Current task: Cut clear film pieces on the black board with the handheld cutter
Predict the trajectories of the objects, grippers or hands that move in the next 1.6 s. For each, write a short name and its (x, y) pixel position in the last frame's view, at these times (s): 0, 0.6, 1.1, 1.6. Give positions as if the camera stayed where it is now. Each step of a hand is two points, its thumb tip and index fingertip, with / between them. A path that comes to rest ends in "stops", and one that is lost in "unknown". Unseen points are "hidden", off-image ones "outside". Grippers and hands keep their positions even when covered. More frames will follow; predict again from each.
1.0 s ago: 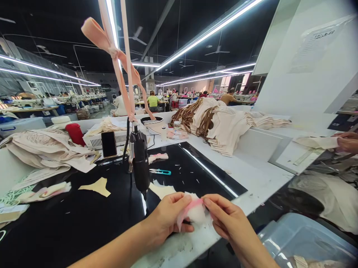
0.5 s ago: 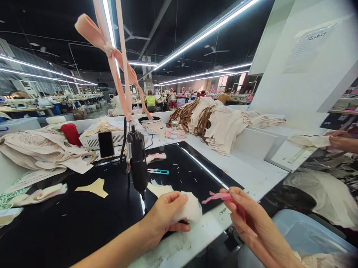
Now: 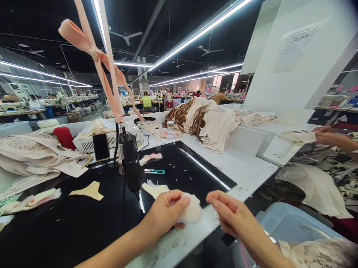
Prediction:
white stack of film pieces: (190, 209) (194, 216) (191, 218) (197, 197)
left hand: (195, 197)/(193, 206) (196, 200)/(191, 211) (196, 200)/(189, 213) (196, 184)/(187, 193)
right hand: (208, 197)/(205, 204) (195, 214)/(202, 225) (197, 220)/(195, 225) unknown

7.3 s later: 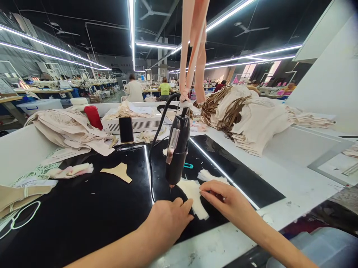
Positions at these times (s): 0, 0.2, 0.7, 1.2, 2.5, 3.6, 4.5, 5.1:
clear film piece: hidden (198, 187) (202, 183) (195, 219) (149, 245) (136, 237) (137, 218) (137, 215)
left hand: (188, 218)/(189, 204) (188, 216)/(188, 207) (186, 208)/(184, 192) (183, 211)/(187, 200) (148, 223)/(146, 227) (138, 213)/(134, 223) (115, 183)/(119, 178) (114, 186)/(115, 175)
right hand: (203, 189)/(201, 196) (214, 193)/(206, 193) (223, 189)/(215, 187) (228, 220)/(214, 224) (157, 241)/(156, 246) (147, 228)/(153, 238) (169, 224)/(163, 227) (222, 189)/(217, 191)

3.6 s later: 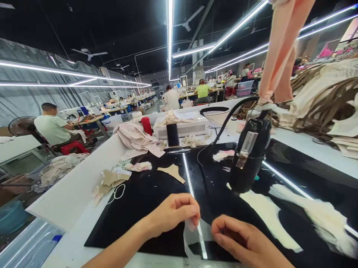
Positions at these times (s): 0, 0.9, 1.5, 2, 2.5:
clear film piece: (197, 235) (194, 218) (193, 214) stops
clear film piece: hidden hidden hidden (281, 189) (311, 197)
left hand: (202, 210)/(197, 220) (169, 180)/(171, 176) (169, 183)/(167, 173) (166, 189)/(173, 181) unknown
right hand: (209, 230)/(216, 243) (235, 236)/(226, 237) (326, 215)/(313, 217) (289, 191)/(283, 196) (319, 182)/(307, 186)

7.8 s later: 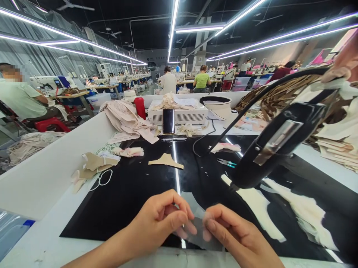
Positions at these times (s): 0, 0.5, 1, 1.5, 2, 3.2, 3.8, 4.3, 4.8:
clear film piece: (195, 221) (195, 211) (189, 206) (189, 207) (188, 207) (192, 203) (195, 208) (198, 211) (203, 220)
clear film piece: (194, 215) (195, 208) (190, 203) (189, 204) (188, 204) (192, 201) (196, 207) (198, 210) (203, 219)
left hand: (192, 217)/(190, 222) (193, 205)/(188, 210) (183, 203)/(180, 206) (180, 202)/(179, 208) (179, 202)/(179, 207) (198, 223)/(195, 207) (197, 223)/(194, 211) (198, 225)/(194, 212) (203, 236)/(196, 219)

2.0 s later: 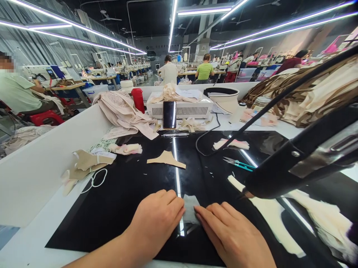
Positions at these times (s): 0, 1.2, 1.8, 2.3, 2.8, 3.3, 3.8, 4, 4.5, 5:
black handheld cutter: (310, 155) (310, 155) (310, 155) (310, 155) (325, 147) (276, 152) (256, 154) (258, 152) (265, 152) (271, 154)
clear film piece: (190, 211) (195, 207) (198, 213) (201, 217) (207, 226) stops
clear film piece: (190, 208) (195, 205) (198, 211) (201, 216) (207, 225) stops
left hand: (180, 205)/(180, 211) (202, 232)/(198, 211) (200, 231)/(197, 216) (201, 233)/(197, 217) (207, 248)/(199, 225) (209, 250)/(199, 224) (212, 252)/(200, 224) (210, 249)/(198, 223) (209, 250)/(200, 223) (208, 248)/(201, 221)
right hand: (204, 212)/(197, 212) (207, 214)/(197, 211) (217, 223)/(205, 218) (238, 235)/(220, 219) (306, 163)/(270, 130) (228, 172)/(233, 148) (216, 172)/(223, 149) (215, 171)/(225, 149) (220, 168)/(228, 148) (226, 169)/(236, 148)

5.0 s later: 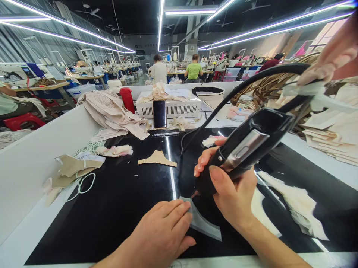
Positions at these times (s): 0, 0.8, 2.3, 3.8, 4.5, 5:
black handheld cutter: (244, 149) (240, 150) (228, 147) (285, 178) (278, 182) (282, 182)
clear film piece: (198, 220) (198, 220) (198, 220) (205, 227) (203, 225) (203, 225)
clear film piece: (198, 220) (198, 220) (198, 220) (205, 227) (203, 225) (203, 225)
left hand: (198, 241)/(192, 216) (196, 240)/(191, 216) (199, 243)/(193, 217) (204, 232)/(207, 226) (205, 240)/(211, 231) (208, 245)/(212, 231)
right hand: (209, 165)/(218, 145) (205, 163)/(217, 151) (194, 157)/(204, 144) (260, 201)/(267, 181) (249, 202)/(270, 193) (251, 198)/(269, 191)

